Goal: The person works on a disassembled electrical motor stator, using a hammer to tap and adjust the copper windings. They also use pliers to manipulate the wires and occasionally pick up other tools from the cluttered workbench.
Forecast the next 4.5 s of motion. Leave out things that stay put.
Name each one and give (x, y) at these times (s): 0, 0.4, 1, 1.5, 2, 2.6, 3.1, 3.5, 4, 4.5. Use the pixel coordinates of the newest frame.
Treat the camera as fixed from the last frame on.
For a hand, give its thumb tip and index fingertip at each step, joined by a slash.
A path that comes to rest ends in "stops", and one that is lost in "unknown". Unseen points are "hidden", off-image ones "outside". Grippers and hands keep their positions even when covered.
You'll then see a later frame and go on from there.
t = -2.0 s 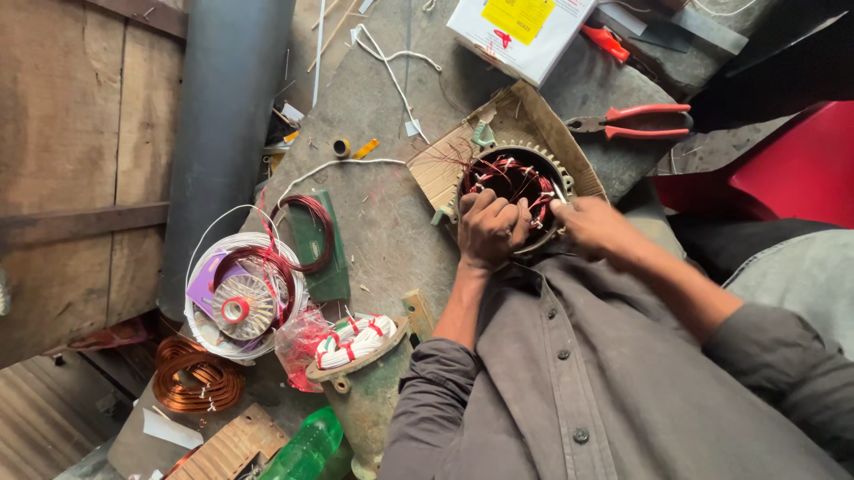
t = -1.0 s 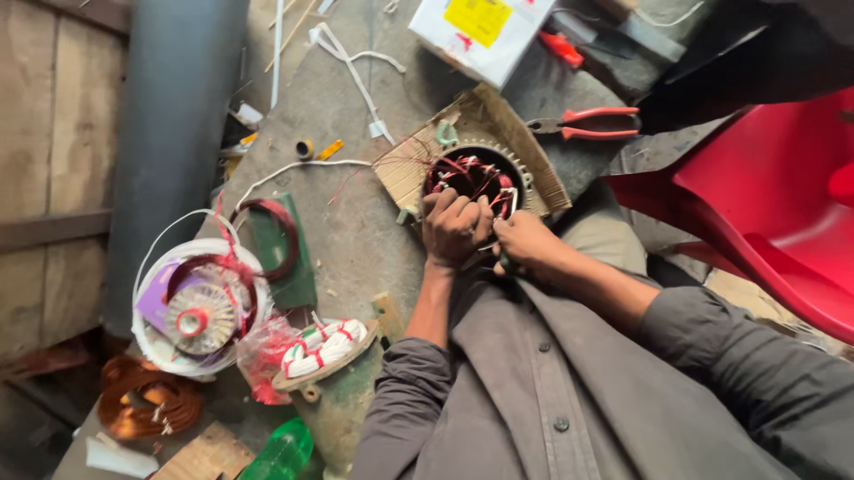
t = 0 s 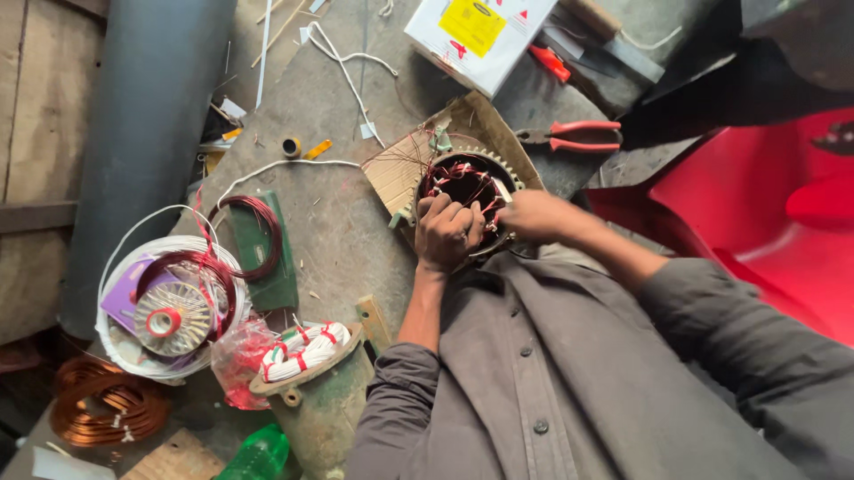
green-handled screwdriver: (511, 204) (527, 221) (491, 253) (545, 203) (521, 195) (507, 138) (495, 88) (560, 134) (552, 196) (527, 186)
red-handled pliers: (567, 136) (567, 136) (567, 136) (567, 136) (567, 136) (575, 127) (583, 118) (576, 104) stops
left hand: (478, 202)/(467, 225) (478, 205)/(468, 226) (482, 202)/(469, 225) (482, 200)/(471, 222) (478, 200)/(467, 220) (413, 228)/(385, 228) (427, 177)/(408, 176) (408, 117)/(394, 102) (512, 165)/(489, 132) (489, 139)/(482, 160)
right hand: (500, 219)/(516, 225) (502, 226)/(521, 248) (487, 236)/(483, 246) (525, 206)/(538, 219) (517, 202)/(540, 219) (483, 79)/(473, 94) (484, 84)/(466, 107) (553, 130)/(548, 141) (538, 203)/(554, 217) (527, 198)/(547, 216)

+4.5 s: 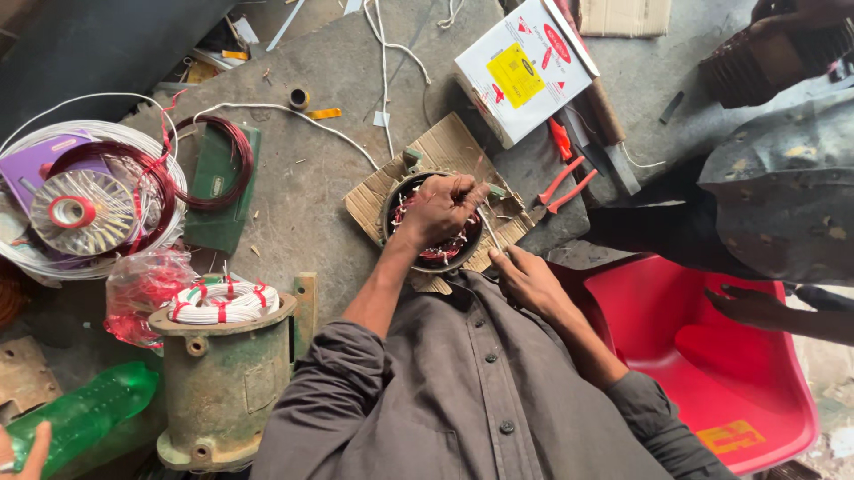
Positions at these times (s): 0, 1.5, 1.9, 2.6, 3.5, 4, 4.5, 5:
green-handled screwdriver: (496, 241) (491, 250) (500, 263) (574, 296) (494, 240) (469, 217) (453, 215) (455, 234)
left hand: (486, 187)/(471, 202) (468, 183)/(454, 172) (471, 181)/(462, 173) (468, 182)/(463, 184) (452, 175)/(444, 203) (419, 171)/(415, 211) (417, 176)/(416, 216) (420, 178)/(414, 219)
right hand: (493, 252)/(503, 274) (484, 264)/(485, 261) (491, 273)/(497, 270) (585, 332)/(561, 313) (496, 258)/(490, 272) (468, 217)/(472, 247) (463, 201)/(471, 224) (457, 226)/(449, 243)

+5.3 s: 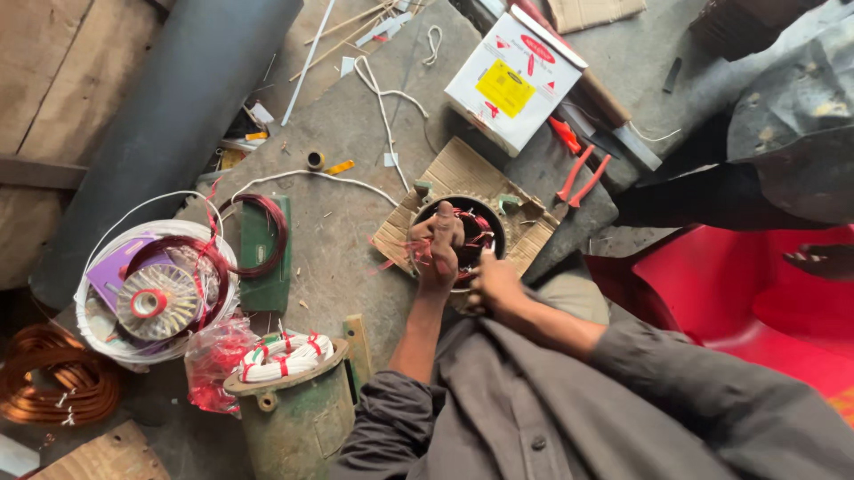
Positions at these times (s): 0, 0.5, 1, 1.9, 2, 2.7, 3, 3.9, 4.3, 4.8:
green-handled screwdriver: (488, 259) (507, 208) (483, 229) (485, 197) (478, 191) (522, 179) (538, 175) (537, 193) stops
left hand: (442, 211)/(447, 243) (442, 210)/(449, 250) (447, 211)/(452, 247) (488, 268)/(449, 206) (505, 259)/(477, 211) (472, 283)/(424, 228) (403, 256)/(400, 245) (461, 264)/(461, 249) (497, 235)/(485, 231) (466, 246)/(461, 252)
right hand: (487, 248)/(479, 274) (506, 218)/(525, 233) (485, 236)/(498, 239) (485, 195)/(513, 203) (472, 197)/(502, 197) (489, 179)/(503, 174) (530, 179)/(547, 181) (506, 235)/(497, 223) (498, 236)/(486, 223) (477, 256)/(468, 242)

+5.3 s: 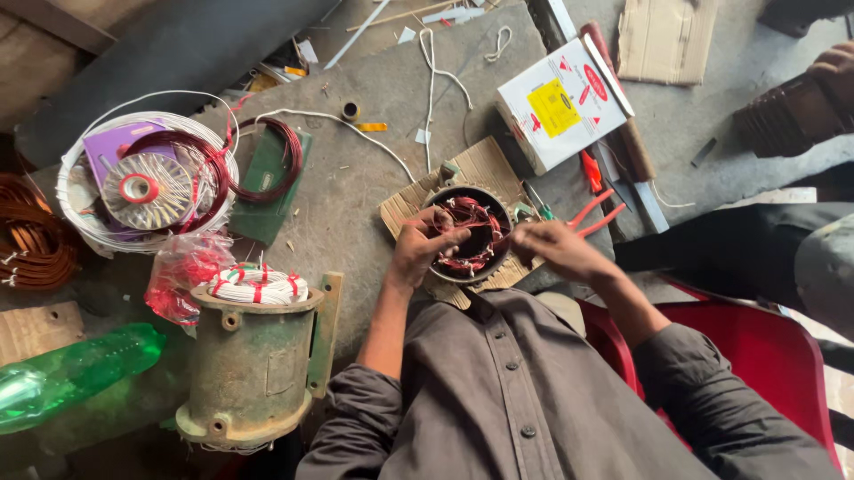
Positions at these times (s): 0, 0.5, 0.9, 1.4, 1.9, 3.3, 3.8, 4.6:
left hand: (463, 235)/(449, 231) (457, 283)/(445, 259) (460, 264)/(461, 264) (484, 358)/(457, 355) (390, 318)/(386, 311) (374, 207)/(381, 205) (401, 314)/(385, 301) (430, 203)/(430, 203)
right hand: (529, 230)/(529, 245) (544, 251)/(546, 256) (477, 253)/(470, 224) (472, 164)/(453, 170) (472, 265)/(467, 254) (493, 230)/(482, 239) (439, 266)/(467, 210) (570, 304)/(544, 264)

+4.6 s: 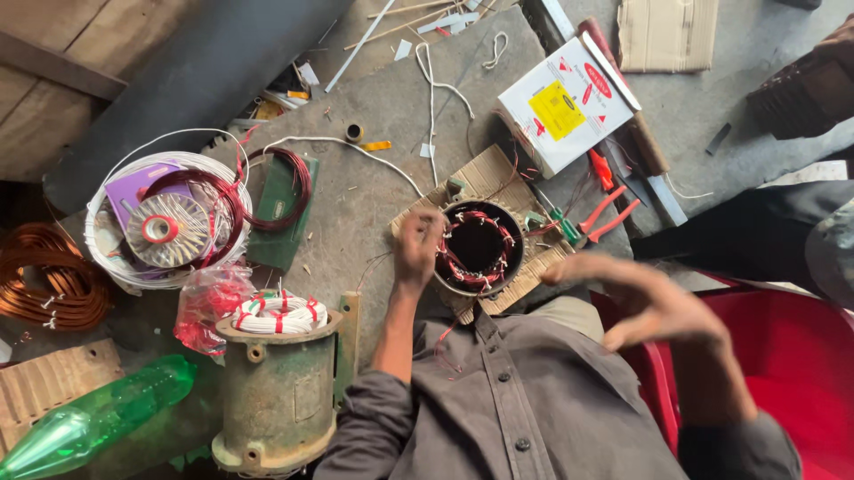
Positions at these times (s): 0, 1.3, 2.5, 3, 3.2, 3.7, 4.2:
left hand: (441, 221)/(441, 221) (287, 189)/(252, 193) (337, 316)/(363, 329) (482, 274)/(457, 252) (463, 289)/(451, 277) (430, 297)/(430, 301) (384, 307)/(385, 305)
right hand: (591, 324)/(561, 283) (694, 68)/(703, 56) (695, 255)/(681, 272) (544, 273)/(549, 253) (512, 295)/(533, 281) (605, 250)/(609, 248) (515, 212)/(526, 205)

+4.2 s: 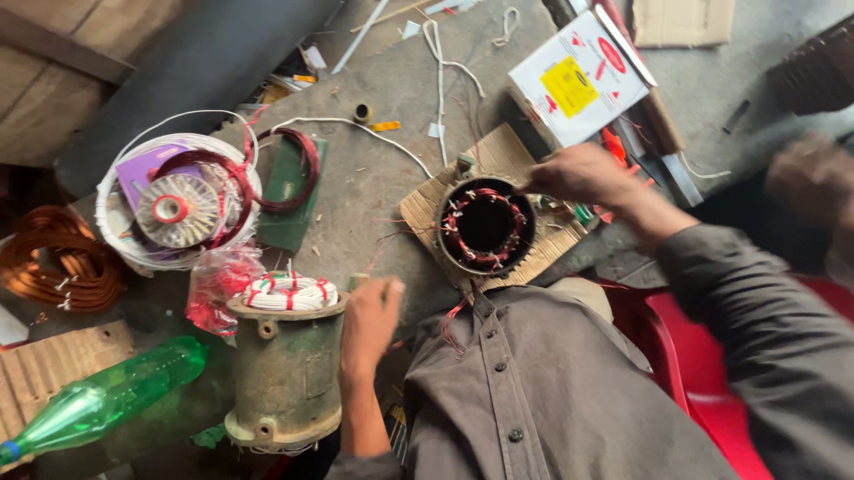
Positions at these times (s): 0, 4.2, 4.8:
left hand: (395, 284)/(395, 283) (628, 256)/(615, 279) (624, 274)/(611, 290)

